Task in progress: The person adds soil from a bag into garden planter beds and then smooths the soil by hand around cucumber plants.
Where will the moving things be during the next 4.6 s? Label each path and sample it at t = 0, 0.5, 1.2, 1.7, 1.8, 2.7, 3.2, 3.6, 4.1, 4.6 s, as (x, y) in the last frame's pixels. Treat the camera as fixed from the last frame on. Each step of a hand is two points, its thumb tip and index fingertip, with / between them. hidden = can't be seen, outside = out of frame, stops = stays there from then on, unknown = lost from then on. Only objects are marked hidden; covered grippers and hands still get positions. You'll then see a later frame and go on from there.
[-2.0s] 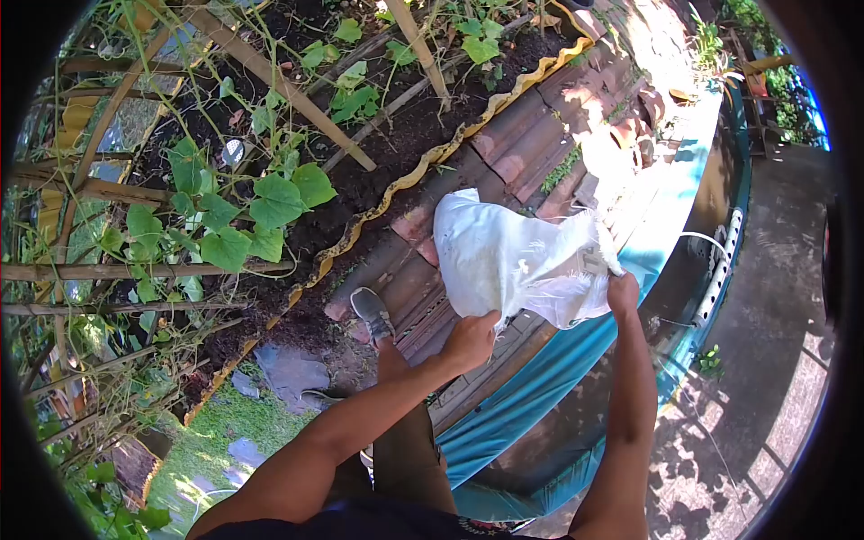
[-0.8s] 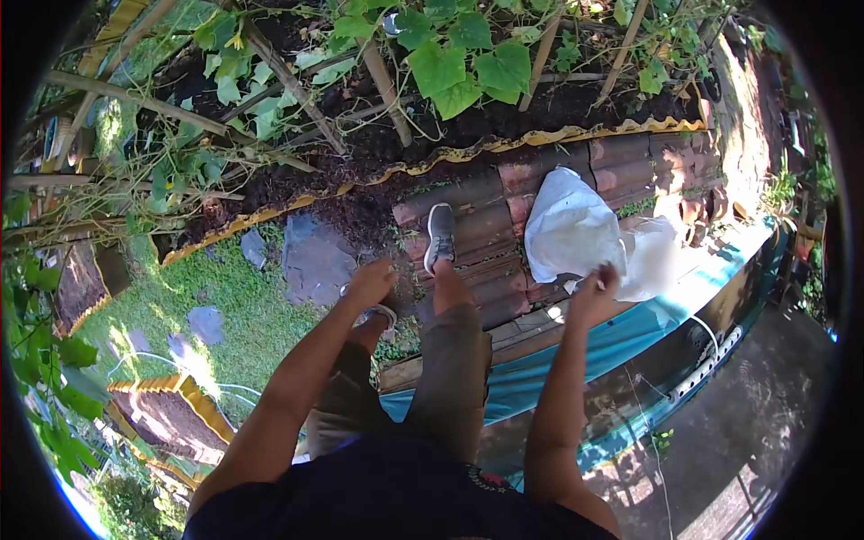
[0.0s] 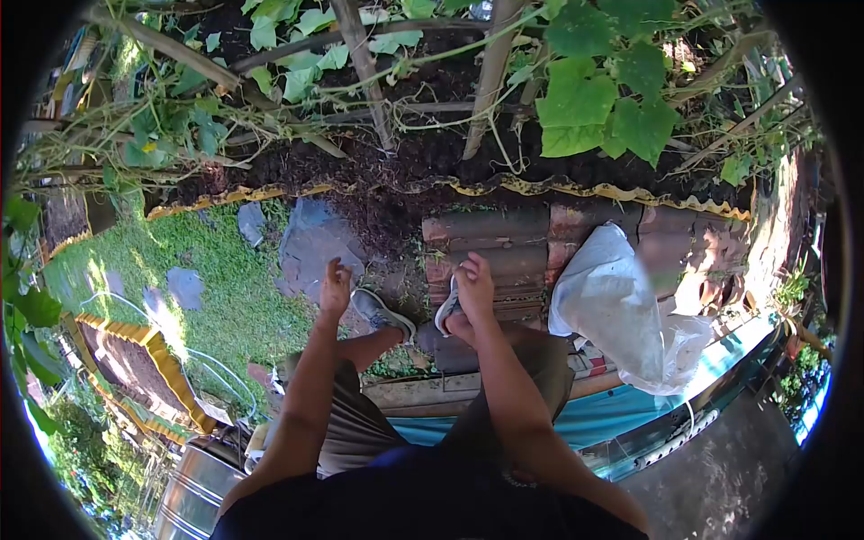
left hand: (346, 268)/(338, 258) (326, 197)/(312, 196) (367, 200)/(349, 196) (367, 207)/(355, 199) (360, 212)/(348, 205) (210, 188)/(210, 188) (220, 180)/(210, 177) (244, 207)/(232, 212) (348, 192)/(326, 189) (365, 191)/(343, 186)
right hand: (457, 266)/(469, 256) (436, 191)/(452, 188) (384, 200)/(405, 193) (383, 207)/(386, 205) (379, 210)/(382, 207) (289, 197)/(301, 192) (385, 205)/(384, 204) (416, 209)/(426, 205) (480, 203)/(496, 204) (493, 199)/(506, 191)

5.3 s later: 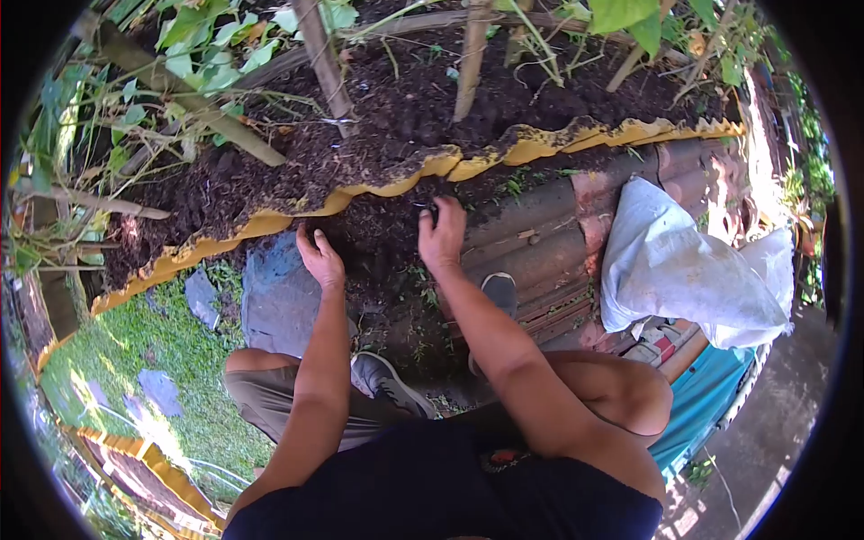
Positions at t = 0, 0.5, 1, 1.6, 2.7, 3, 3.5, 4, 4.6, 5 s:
left hand: (320, 230)/(306, 223) (348, 232)/(337, 218) (374, 237)/(360, 221) (668, 101)/(650, 71) (368, 262)/(361, 255) (354, 257)/(345, 251) (353, 255)/(345, 248) (345, 265)/(340, 262) (338, 273)/(322, 267) (343, 283)/(318, 296)
right hand: (424, 214)/(438, 198) (359, 231)/(369, 211) (393, 233)/(394, 220) (670, 112)/(654, 99) (615, 151)/(625, 148) (572, 163)/(583, 155) (572, 160)/(584, 149) (553, 163)/(564, 156) (495, 185)/(509, 169) (439, 220)/(442, 195)

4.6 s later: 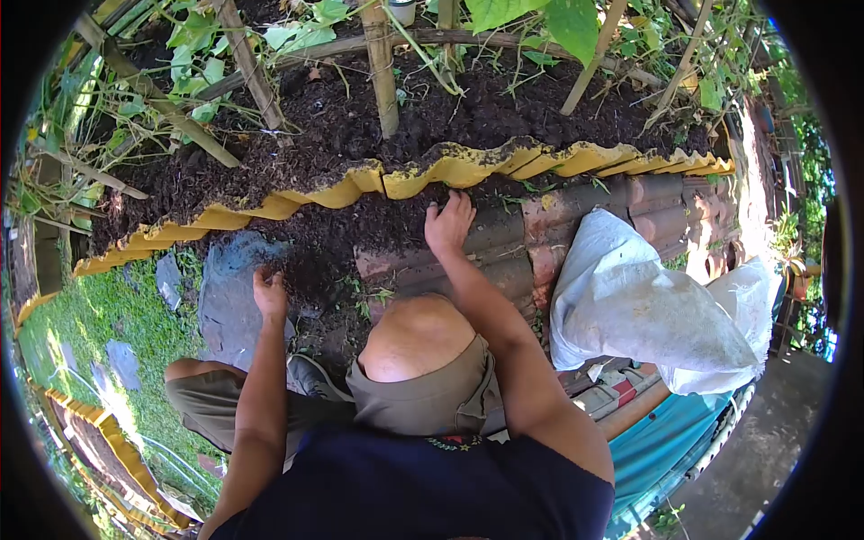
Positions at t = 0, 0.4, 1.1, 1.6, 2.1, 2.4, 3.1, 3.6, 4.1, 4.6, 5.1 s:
left hand: (279, 273)/(268, 266) (283, 283)/(262, 292) (273, 257)/(259, 263) (285, 227)/(269, 227) (279, 229)/(270, 222) (291, 234)/(288, 229) (271, 250)/(263, 238) (280, 243)/(270, 234) (280, 247)/(270, 237) (286, 231)/(262, 224) (274, 237)/(257, 230)
right hand: (433, 205)/(449, 190) (371, 233)/(379, 210) (365, 223)/(377, 198) (324, 251)/(320, 220) (311, 245)/(312, 212) (305, 271)/(297, 221) (294, 245)/(301, 227) (643, 95)/(641, 96) (663, 104)/(668, 115) (388, 255)/(388, 241) (360, 225)/(381, 204)

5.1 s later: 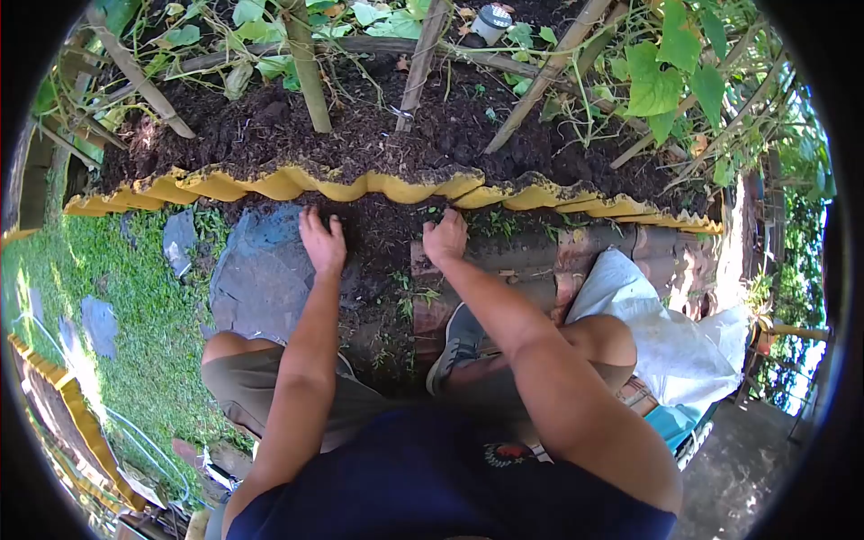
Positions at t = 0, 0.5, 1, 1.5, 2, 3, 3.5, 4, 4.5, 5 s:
left hand: (335, 217)/(316, 207) (358, 224)/(340, 204) (354, 223)/(340, 204) (288, 225)/(284, 198) (327, 220)/(305, 202) (347, 219)/(323, 199) (359, 223)/(347, 206) (316, 235)/(310, 218) (310, 262)/(308, 239) (332, 259)/(329, 239)
right hand: (426, 224)/(448, 209) (393, 248)/(393, 238) (590, 250)/(591, 248) (625, 225)/(638, 221) (603, 221)/(608, 226) (479, 219)/(495, 207) (409, 222)/(433, 200) (361, 260)/(361, 214) (363, 241)/(362, 229) (568, 211)/(557, 212)

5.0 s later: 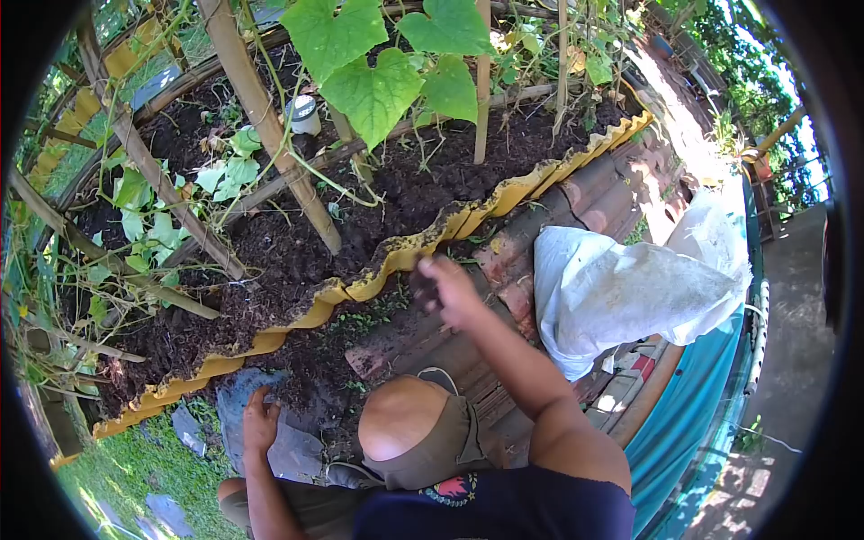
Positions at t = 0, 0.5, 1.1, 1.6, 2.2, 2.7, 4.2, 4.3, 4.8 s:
left hand: (276, 407)/(267, 392) (277, 407)/(267, 391) (281, 360)/(255, 354) (304, 395)/(279, 389) (269, 410)/(261, 398) (289, 417)/(279, 405) (300, 405)/(290, 387) (302, 406)/(291, 388) (305, 412)/(293, 395)
right hand: (424, 260)/(420, 266) (538, 121)/(543, 132) (345, 356)/(337, 337) (312, 388)/(303, 358) (304, 379)/(286, 365) (312, 386)/(297, 367) (415, 215)/(408, 228) (476, 165)/(465, 177) (575, 101)/(585, 117)

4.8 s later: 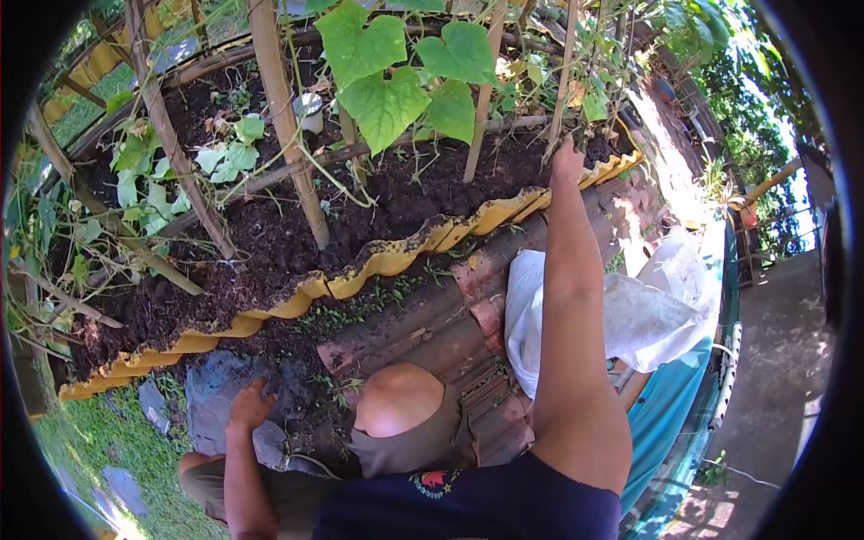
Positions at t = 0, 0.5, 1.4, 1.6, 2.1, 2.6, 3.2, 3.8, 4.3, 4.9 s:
left hand: (274, 398)/(263, 381) (236, 353)/(218, 350) (190, 361)/(178, 359) (214, 363)/(199, 354) (273, 344)/(254, 335) (292, 357)/(280, 337) (247, 397)/(241, 382) (251, 411)/(242, 395) (248, 408)/(237, 387) (155, 351)/(136, 329)
right hand: (566, 135)/(574, 150) (377, 297)/(374, 295) (375, 324)/(377, 323) (375, 325)/(377, 324) (361, 329)/(364, 327) (318, 365)/(295, 335) (301, 365)/(292, 353) (277, 355)/(285, 346) (249, 252)/(262, 249) (168, 294)/(182, 296)

